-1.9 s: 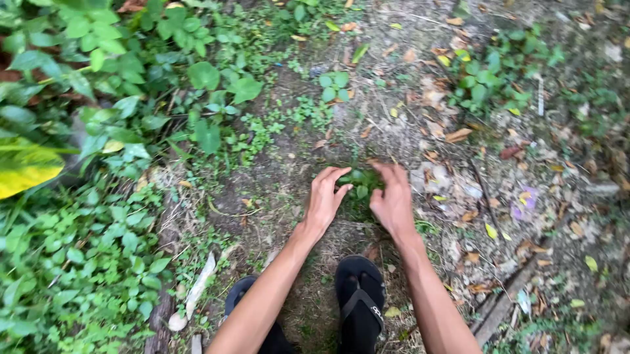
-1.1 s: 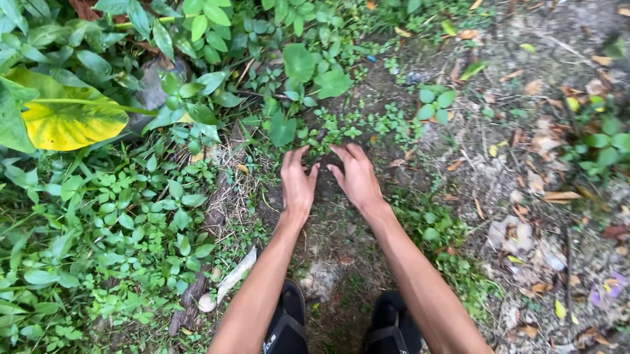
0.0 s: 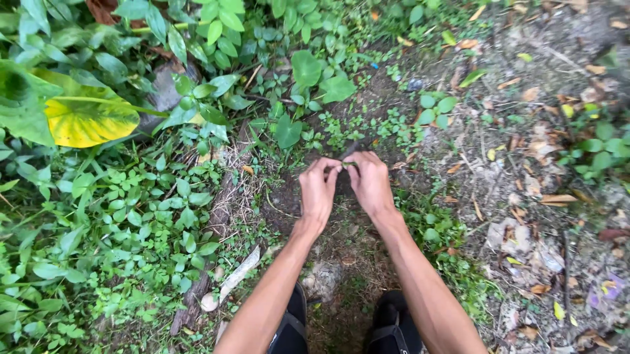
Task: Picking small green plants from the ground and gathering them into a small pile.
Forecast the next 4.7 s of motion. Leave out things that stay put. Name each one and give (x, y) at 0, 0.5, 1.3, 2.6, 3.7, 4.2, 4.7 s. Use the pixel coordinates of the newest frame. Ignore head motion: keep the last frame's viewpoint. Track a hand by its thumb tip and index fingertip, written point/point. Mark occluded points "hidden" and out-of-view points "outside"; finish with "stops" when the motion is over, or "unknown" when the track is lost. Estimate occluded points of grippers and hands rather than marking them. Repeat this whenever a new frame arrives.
small green weed sprig: (344, 164) (437, 210) hidden hidden hidden hidden hidden
small green weed sprig: hidden hidden hidden (336, 136) (434, 188) (440, 231) hidden
left hand: (335, 170)/(338, 164) (431, 213)/(431, 207) (391, 195)/(388, 186) (328, 142)/(333, 135) (429, 192)/(431, 183) (433, 231)/(435, 227) (426, 208)/(427, 200)
right hand: (351, 168)/(347, 160) (441, 216)/(444, 210) (416, 203)/(419, 189) (349, 141)/(341, 135) (439, 196)/(441, 184) (439, 243)/(445, 229) (442, 215)/(450, 206)

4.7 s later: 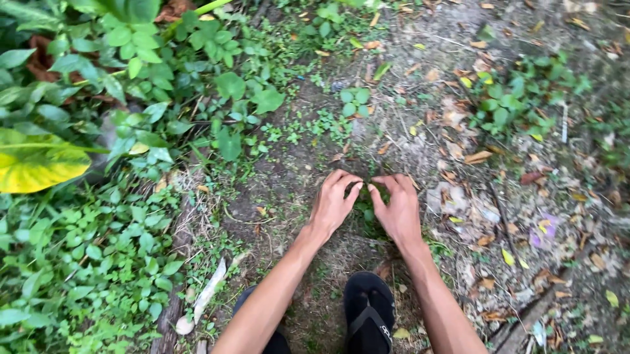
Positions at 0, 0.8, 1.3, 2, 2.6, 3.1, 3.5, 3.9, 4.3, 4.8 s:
small green weed sprig: hidden (291, 134) (292, 138) (327, 154) (379, 202) hidden hidden hidden hidden hidden
small green weed sprig: hidden hidden hidden hidden hidden hidden (318, 124) (318, 124) (317, 128) (332, 136)
left hand: (360, 187)/(359, 180) (286, 147)/(282, 134) (288, 143)/(288, 138) (326, 156)/(325, 154) (372, 205)/(373, 200) (343, 169)/(345, 164) (314, 147)/(311, 134) (315, 135)/(313, 120) (314, 132)/(315, 126) (327, 139)/(328, 136)
right hand: (372, 189)/(377, 180) (302, 145)/(299, 129) (297, 141)/(296, 134) (331, 162)/(333, 154) (384, 207)/(385, 200) (372, 177)/(372, 170) (335, 147)/(333, 133) (325, 137)/(322, 116) (323, 132)/(321, 124) (338, 139)/(336, 130)

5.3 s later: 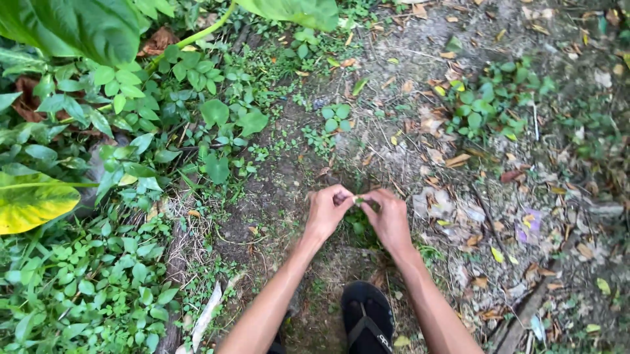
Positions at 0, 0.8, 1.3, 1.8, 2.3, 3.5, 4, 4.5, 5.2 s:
left hand: (352, 199)/(351, 198) (334, 190)/(337, 188) (319, 157)/(314, 142) (320, 138)/(318, 133) (322, 141)/(322, 134) (346, 196)/(341, 197) (314, 156)/(312, 150) (308, 140)/(310, 128) (309, 142)/(310, 136)
right hand: (364, 206)/(364, 197) (364, 198)/(363, 187) (337, 152)/(337, 134) (328, 137)/(327, 132) (331, 138)/(330, 132) (369, 199)/(371, 193) (333, 159)/(329, 143) (316, 136)/(313, 124) (320, 140)/(322, 136)

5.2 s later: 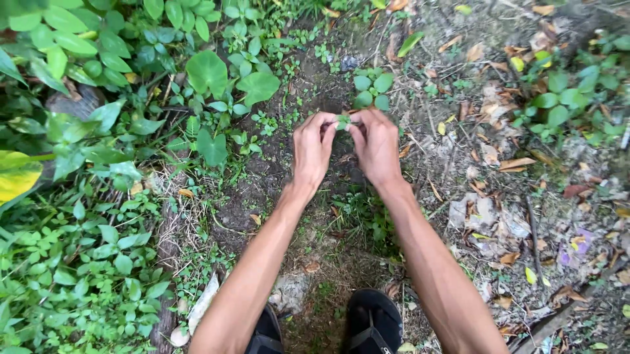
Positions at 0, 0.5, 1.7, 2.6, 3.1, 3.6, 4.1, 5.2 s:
pile of pulled weeds: (376, 221) (376, 221) (376, 221) (376, 221) (376, 221) (376, 221) (376, 221) (402, 235)
small green weed sprig: (343, 122) (381, 186) hidden hidden hidden hidden hidden hidden
broad-leaved green seedling: (372, 89) (372, 89) (372, 89) (371, 85) (374, 86) (389, 113) (406, 180) (410, 221)
left hand: (333, 127)/(336, 120) (373, 195)/(377, 195) (368, 173)/(370, 163) (370, 100)/(368, 86) (370, 103)/(370, 97) (385, 133)/(383, 126) (410, 201)/(411, 187) (410, 256)/(409, 210)
right hand: (349, 127)/(352, 122) (395, 199)/(391, 195) (396, 173)/(398, 161) (374, 105)/(382, 89) (378, 105)/(380, 99) (393, 135)/(400, 128) (417, 208)/(421, 200) (442, 270)/(487, 261)

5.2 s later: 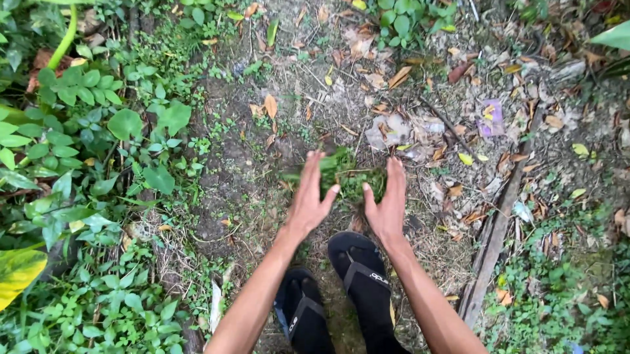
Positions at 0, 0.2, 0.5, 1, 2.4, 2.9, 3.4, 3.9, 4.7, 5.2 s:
pile of pulled weeds: (345, 179) (342, 177) (335, 176) (347, 168) (333, 169) stops
small green weed sprig: hidden hidden hidden hidden hidden hidden hidden (522, 287) (480, 230) hidden
left hand: (338, 186)/(318, 151) (344, 190)/(338, 159) (328, 185)/(311, 154) (346, 180)/(340, 151) (424, 204)/(432, 162) (520, 291)/(548, 262) (514, 302)/(540, 290) (519, 288)/(524, 283) (478, 236)/(481, 231) (442, 225)/(450, 208)
right hand: (366, 184)/(394, 158) (352, 183)/(357, 155) (336, 192)/(346, 157) (347, 178)/(349, 146) (424, 207)/(441, 175) (518, 290)/(552, 272) (537, 335)/(568, 330) (514, 296)/(523, 292) (479, 239)/(485, 234) (439, 227)/(445, 220)

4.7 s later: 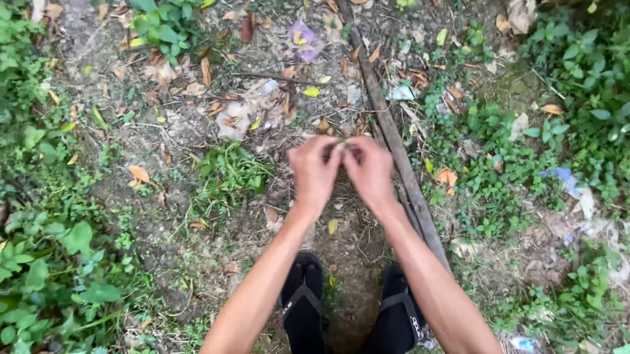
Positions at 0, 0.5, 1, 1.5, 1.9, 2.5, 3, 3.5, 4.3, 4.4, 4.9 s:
dark green leafy weed tuft: hidden hidden hidden (442, 158) (440, 165) (358, 141) (309, 151) stops
left hand: (341, 148)/(341, 143) (306, 162)/(297, 145) (438, 168)/(445, 150) (440, 158)/(444, 152) (436, 164)/(446, 161) (352, 145)/(355, 135) (304, 160)/(300, 140) (396, 159)/(401, 140) (470, 177)/(479, 167) (470, 174)/(476, 170) (469, 182)/(479, 178)
right hand: (348, 149)/(350, 141) (316, 163)/(316, 155) (453, 172)/(457, 161) (457, 167)/(462, 153) (456, 171)/(457, 163) (368, 145)/(370, 138) (317, 164)/(313, 143) (400, 163)/(403, 150) (488, 186)/(501, 168) (490, 183)/(495, 171) (489, 190)/(492, 185)

